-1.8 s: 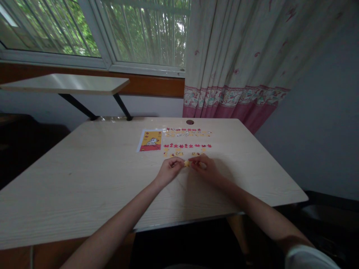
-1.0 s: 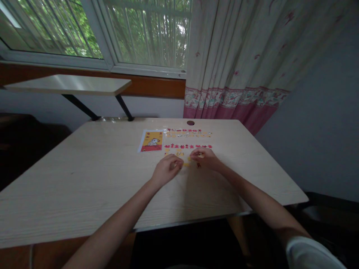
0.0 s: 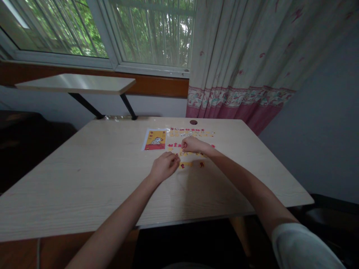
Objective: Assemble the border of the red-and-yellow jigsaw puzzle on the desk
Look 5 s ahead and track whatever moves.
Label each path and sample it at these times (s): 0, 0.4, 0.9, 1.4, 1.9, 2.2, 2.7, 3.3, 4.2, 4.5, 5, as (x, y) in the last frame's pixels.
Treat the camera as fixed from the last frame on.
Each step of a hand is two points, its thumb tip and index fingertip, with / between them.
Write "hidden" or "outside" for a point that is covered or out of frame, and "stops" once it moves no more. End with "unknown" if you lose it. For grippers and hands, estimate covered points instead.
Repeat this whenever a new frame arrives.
small yellow puzzle piece: (183, 148) (190, 152) (195, 162) (197, 159) (195, 163) (195, 163) (194, 163) (193, 163) hidden hidden hidden
left hand: (178, 161)/(178, 162) (182, 162)/(183, 164) (191, 164)/(190, 166) (187, 163)/(188, 163) (177, 165)/(182, 162) (178, 166)/(181, 163) (178, 166)/(181, 163) (178, 165)/(181, 162) (178, 167)/(185, 166) stops
right hand: (185, 150)/(184, 149) (193, 156)/(190, 154) (194, 163)/(196, 161) (197, 162)/(196, 158) (197, 167)/(197, 163) (196, 168)/(196, 161) (196, 164)/(196, 162) (198, 164)/(197, 163) (202, 168)/(201, 162) (202, 168)/(200, 162) (200, 163)/(199, 162)

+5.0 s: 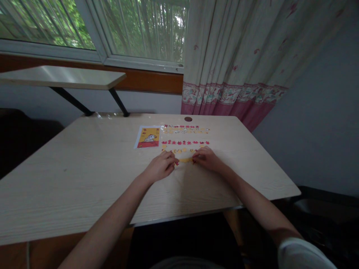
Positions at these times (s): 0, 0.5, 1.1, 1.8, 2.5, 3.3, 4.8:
left hand: (173, 165)/(179, 163) (173, 165)/(179, 163) (173, 164)/(179, 163) (174, 164)/(180, 160) (178, 165)/(181, 163) (179, 165)/(181, 164) (158, 151)/(159, 151)
right hand: (194, 160)/(194, 159) (194, 159)/(194, 159) (195, 163)/(195, 162) (197, 163)/(196, 162) (196, 164)/(195, 162) (196, 164)/(195, 163) (212, 146)/(211, 147)

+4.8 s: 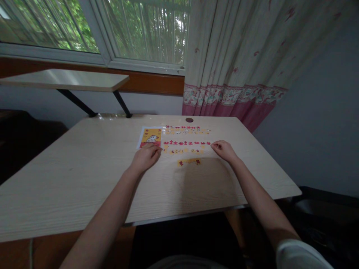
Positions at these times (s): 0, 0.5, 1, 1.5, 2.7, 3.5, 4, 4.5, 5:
yellow puzzle edge piece: (180, 151) (180, 151) (180, 151) (180, 151) (180, 151) (181, 151) (191, 151) (197, 156) (200, 165)
left hand: (160, 151)/(161, 151) (160, 151)/(161, 151) (159, 151)/(160, 151) (161, 152)/(162, 151) (176, 152)/(176, 151) (180, 152)/(182, 150) (188, 151)/(186, 151) (177, 155)/(177, 154) (173, 163)/(176, 160)
right hand: (213, 146)/(212, 147) (212, 147)/(211, 148) (209, 149)/(206, 147) (199, 152)/(197, 149) (200, 152)/(197, 150) (200, 152)/(198, 151) (194, 155)/(193, 149) (199, 159)/(198, 156) (202, 168)/(200, 162)

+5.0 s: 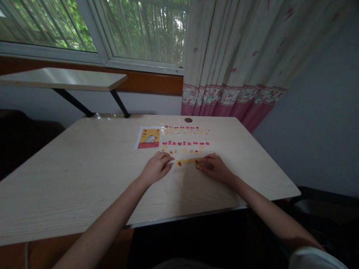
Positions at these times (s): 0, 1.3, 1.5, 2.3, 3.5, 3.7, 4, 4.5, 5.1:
yellow puzzle piece with red spot: (171, 152) (171, 152) (171, 152) (171, 152) (171, 152) (171, 152) (169, 155) (168, 157) (180, 161)
left hand: (171, 164)/(175, 160) (172, 170)/(179, 167) (172, 171)/(180, 168) (174, 170)/(181, 166) (165, 158)/(167, 153) (165, 158)/(167, 153) (166, 158)/(166, 155) (168, 158)/(169, 156) (179, 161)/(179, 152)
right hand: (201, 168)/(199, 163) (203, 163)/(200, 161) (200, 167)/(198, 162) (201, 165)/(198, 160) (203, 161)/(200, 158) (203, 161)/(201, 158) (207, 156)/(206, 154) (207, 157)/(204, 156) (183, 164)/(182, 159)

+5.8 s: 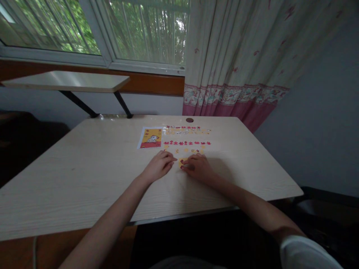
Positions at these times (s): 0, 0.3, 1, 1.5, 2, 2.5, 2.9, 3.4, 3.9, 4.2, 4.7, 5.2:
joined strip of yellow puzzle border pieces: (183, 161) (183, 161) (183, 161) (190, 159) (188, 158) stops
left hand: (172, 163)/(177, 161) (172, 164)/(179, 163) (172, 165)/(180, 164) (179, 166)/(182, 160) (176, 165)/(179, 159) (177, 165)/(180, 159) (177, 165)/(181, 160) (171, 159)/(173, 154) (161, 154)/(162, 151) (162, 155)/(163, 153) (163, 155)/(163, 153) (166, 152)/(162, 152)
right hand: (183, 169)/(184, 165) (183, 169)/(183, 163) (183, 169)/(181, 167) (204, 163)/(201, 158) (199, 165)/(196, 159) (198, 165)/(196, 159) (198, 165)/(194, 160) (206, 154)/(203, 152) (211, 150)/(209, 150) stops

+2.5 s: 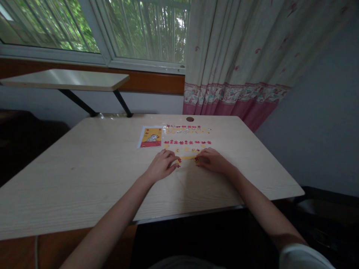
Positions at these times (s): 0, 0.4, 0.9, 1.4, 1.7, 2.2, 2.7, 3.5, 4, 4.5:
plain yellow puzzle piece: hidden hidden hidden (166, 150) (166, 150) (166, 150) (166, 151) (165, 152) (175, 157) (181, 161)
left hand: (177, 164)/(180, 159) (177, 165)/(182, 160) (171, 158)/(174, 153) (162, 153)/(162, 151) (163, 154)/(163, 152) (163, 154)/(163, 153) (167, 152)/(162, 152) (164, 153)/(165, 151) (175, 158)/(176, 155) (175, 160)/(177, 156)
right hand: (199, 165)/(196, 158) (198, 164)/(194, 159) (207, 154)/(203, 152) (211, 150)/(209, 150) (211, 150)/(209, 149) (211, 149)/(210, 149) (210, 150)/(208, 150) (209, 151)/(208, 151) (193, 159)/(191, 158) (185, 164)/(185, 163)

